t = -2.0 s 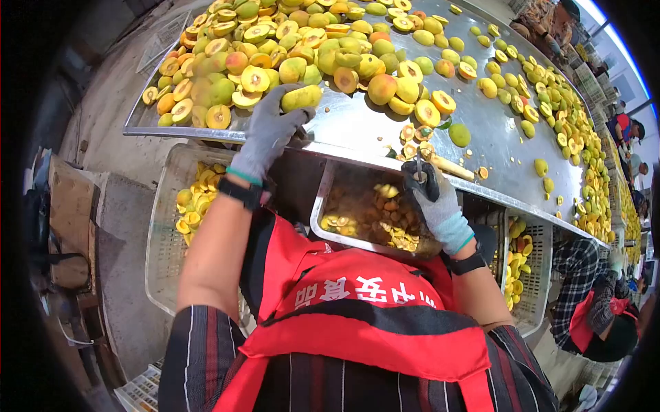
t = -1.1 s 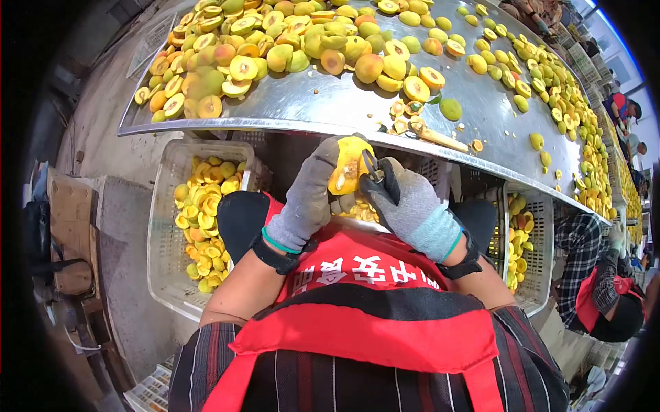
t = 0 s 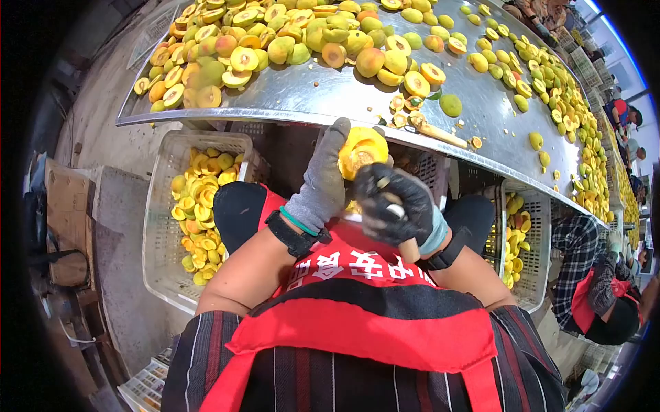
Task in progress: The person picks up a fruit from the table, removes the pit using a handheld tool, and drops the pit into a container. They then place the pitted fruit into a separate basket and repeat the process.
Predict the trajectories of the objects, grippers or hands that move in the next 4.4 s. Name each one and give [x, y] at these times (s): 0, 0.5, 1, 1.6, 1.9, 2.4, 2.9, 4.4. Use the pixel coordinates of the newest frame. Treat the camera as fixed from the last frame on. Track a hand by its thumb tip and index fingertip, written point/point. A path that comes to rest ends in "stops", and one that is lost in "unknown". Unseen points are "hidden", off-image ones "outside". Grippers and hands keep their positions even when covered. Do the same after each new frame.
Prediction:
yellow peach half: [363, 152] [365, 135] [368, 139] [282, 133] hidden hidden hidden hidden
pitting tool with brown wooden handle: [397, 218] [387, 165] [384, 177] [429, 162] [452, 125] [483, 138] [479, 135] hidden
pitting tool with pale wooden handle: [440, 134] [440, 134] [440, 134] [440, 134] [440, 134] [440, 134] [440, 134] [454, 140]
left hand: [337, 121]/[371, 131] [346, 118]/[362, 112] [346, 118]/[369, 115] [280, 119]/[281, 110] [339, 101]/[340, 76] [432, 140]/[429, 131] [435, 172]/[435, 156] [261, 71]/[256, 56]
right hand: [382, 174]/[370, 188] [369, 177]/[380, 150] [364, 184]/[362, 174] [420, 171]/[430, 159] [449, 134]/[451, 123] [485, 148]/[483, 142] [474, 145]/[477, 138] [458, 144]/[463, 138]

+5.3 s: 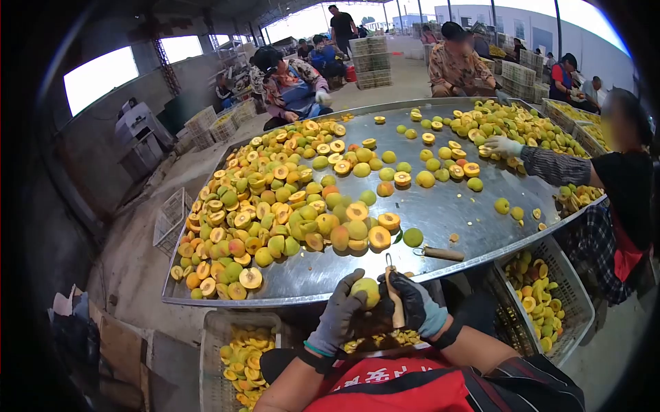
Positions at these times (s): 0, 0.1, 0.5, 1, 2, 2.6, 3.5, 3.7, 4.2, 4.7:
pitting tool with pale wooden handle: [395, 297] [390, 301] [383, 309] [368, 312] [355, 320] [356, 323] [375, 333] [389, 320] [400, 322] [398, 333]
yellow peach half: [364, 293] [362, 296] [345, 304] [337, 302] [340, 301] [343, 306] [360, 299] [355, 295] hidden hidden
left hand: [363, 294]/[361, 274] [370, 302]/[360, 277] [328, 294]/[359, 283] [316, 297]/[346, 290] [332, 303]/[340, 288] [326, 305]/[339, 288] [343, 286]/[364, 279] [329, 282]/[357, 276] [241, 320]/[230, 311] [267, 284]/[253, 275]
right hand: [394, 277]/[382, 282] [391, 280]/[379, 283] [386, 294]/[370, 292] [371, 318]/[368, 304] [351, 337]/[349, 328] [353, 339]/[355, 322] [368, 320]/[364, 337] [390, 303]/[375, 316] [413, 307]/[406, 323] [397, 320]/[389, 333]

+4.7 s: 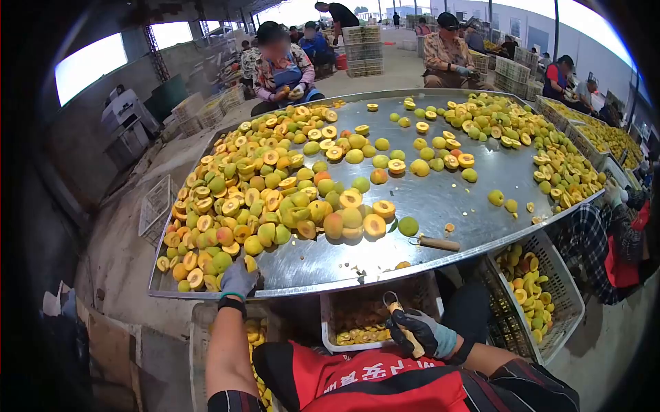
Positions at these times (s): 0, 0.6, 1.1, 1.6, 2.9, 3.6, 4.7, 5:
pitting tool with pale wooden handle: [404, 327] [396, 311] [399, 323] [381, 302] [363, 324] [367, 332] [391, 319] [411, 319]
yellow peach half: [250, 264] [335, 266] [362, 304] [351, 313] [339, 319] [353, 327] [346, 298] [232, 324]
left hand: [258, 274]/[243, 265] [337, 277]/[337, 263] [348, 311]/[344, 286] [317, 314]/[354, 296] [335, 311]/[343, 300] [361, 311]/[367, 304] [321, 284]/[346, 277] [241, 320]/[232, 311]
right hand: [398, 312]/[391, 326] [388, 293]/[379, 308] [391, 285]/[371, 294] [366, 310]/[367, 292] [362, 342]/[366, 326] [359, 346]/[358, 333] [390, 298]/[379, 315] [404, 307]/[399, 316]

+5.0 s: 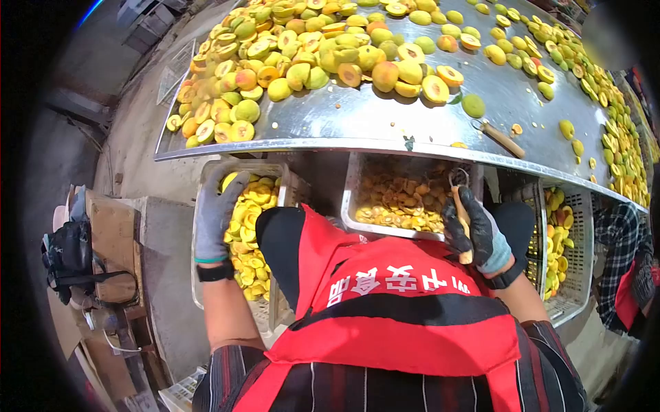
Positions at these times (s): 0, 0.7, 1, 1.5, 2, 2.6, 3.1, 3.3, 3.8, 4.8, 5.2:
pitting tool with pale wooden handle: [462, 218] [427, 203] [414, 188] [416, 194] [407, 206] [421, 195] [407, 205] [396, 204] [402, 208] [397, 200] [398, 202]
yellow peach half: [242, 131] [338, 133] [380, 167] [391, 176] [384, 181] [382, 180] [386, 183] [386, 185] [389, 178] [397, 177] [396, 174]
left hand: [243, 177]/[236, 165] [343, 130]/[334, 114] [360, 151]/[382, 148] [387, 168]/[391, 144] [379, 169]/[389, 151] [363, 157]/[385, 143] [377, 168]/[391, 152] [377, 163]/[392, 154] [386, 159]/[400, 154] [391, 156]/[407, 158] [392, 161]/[403, 155]
right hand: [459, 200]/[449, 210] [419, 189]/[409, 192] [403, 196]/[399, 188] [402, 201]/[403, 198] [395, 208]/[398, 204] [409, 201]/[405, 210] [394, 211]/[390, 217] [381, 223]/[387, 205] [381, 223]/[386, 217] [385, 216]/[393, 201] [381, 224]/[383, 206]

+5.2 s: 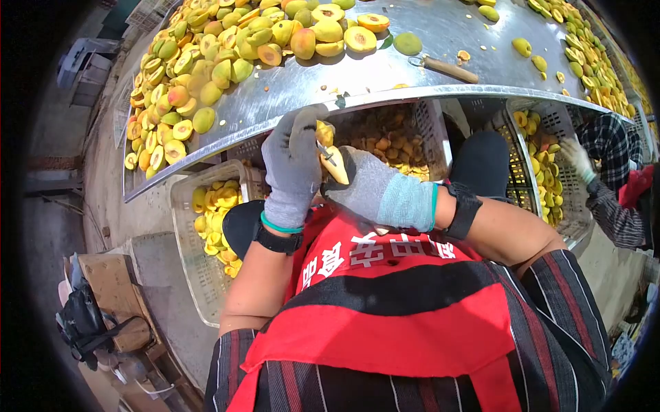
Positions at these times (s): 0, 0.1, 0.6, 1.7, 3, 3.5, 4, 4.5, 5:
pitting tool with pale wooden handle: [335, 165] [338, 170] [340, 183] [341, 184] [327, 186] [336, 187] [378, 170] [392, 182] [358, 159]
yellow peach half: [324, 136] [324, 140] [327, 160] [327, 151] [320, 140] [307, 141] [205, 190] hidden hidden
green-yellow peach half: [203, 119] [203, 119] [203, 119] [203, 119] [203, 119] [203, 119] [203, 119] [206, 114] [239, 94]
left hand: [310, 124]/[323, 114] [309, 128]/[320, 115] [324, 136]/[344, 141] [311, 126]/[340, 120] [289, 125]/[321, 112] [265, 128]/[311, 109] [191, 184]/[194, 171] [218, 119]/[200, 105] [235, 110]/[237, 79]
right hand: [322, 193]/[321, 174] [321, 195]/[320, 175] [330, 211]/[324, 210] [330, 199]/[328, 206] [319, 207]/[312, 207] [329, 192]/[344, 208] [374, 127]/[358, 168] [377, 150]/[369, 179] [338, 135]/[338, 158]

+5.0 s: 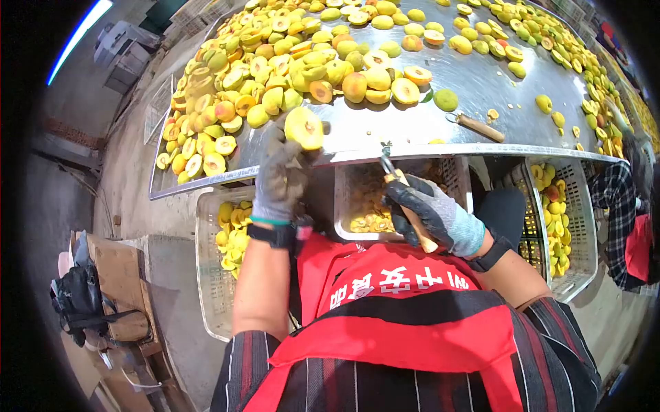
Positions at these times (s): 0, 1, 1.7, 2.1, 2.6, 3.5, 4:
pitting tool with pale wooden handle: [407, 206] [381, 214] [383, 217] [381, 216] [381, 225] [393, 223] [389, 223]
green-yellow peach half: [304, 129] [368, 184] [370, 176] [380, 188] [384, 193] [377, 190] [377, 193]
left hand: [303, 144]/[302, 114] [350, 171]/[361, 158] [356, 176]/[360, 162] [379, 176]/[386, 167] [378, 180]/[385, 175] [354, 178]/[378, 163] [361, 173]/[384, 169]
right hand: [394, 184]/[389, 203] [365, 236]/[363, 217] [367, 244]/[358, 237] [367, 230]/[371, 216] [364, 241]/[365, 227] [381, 235]/[376, 240] [381, 251]/[377, 249]

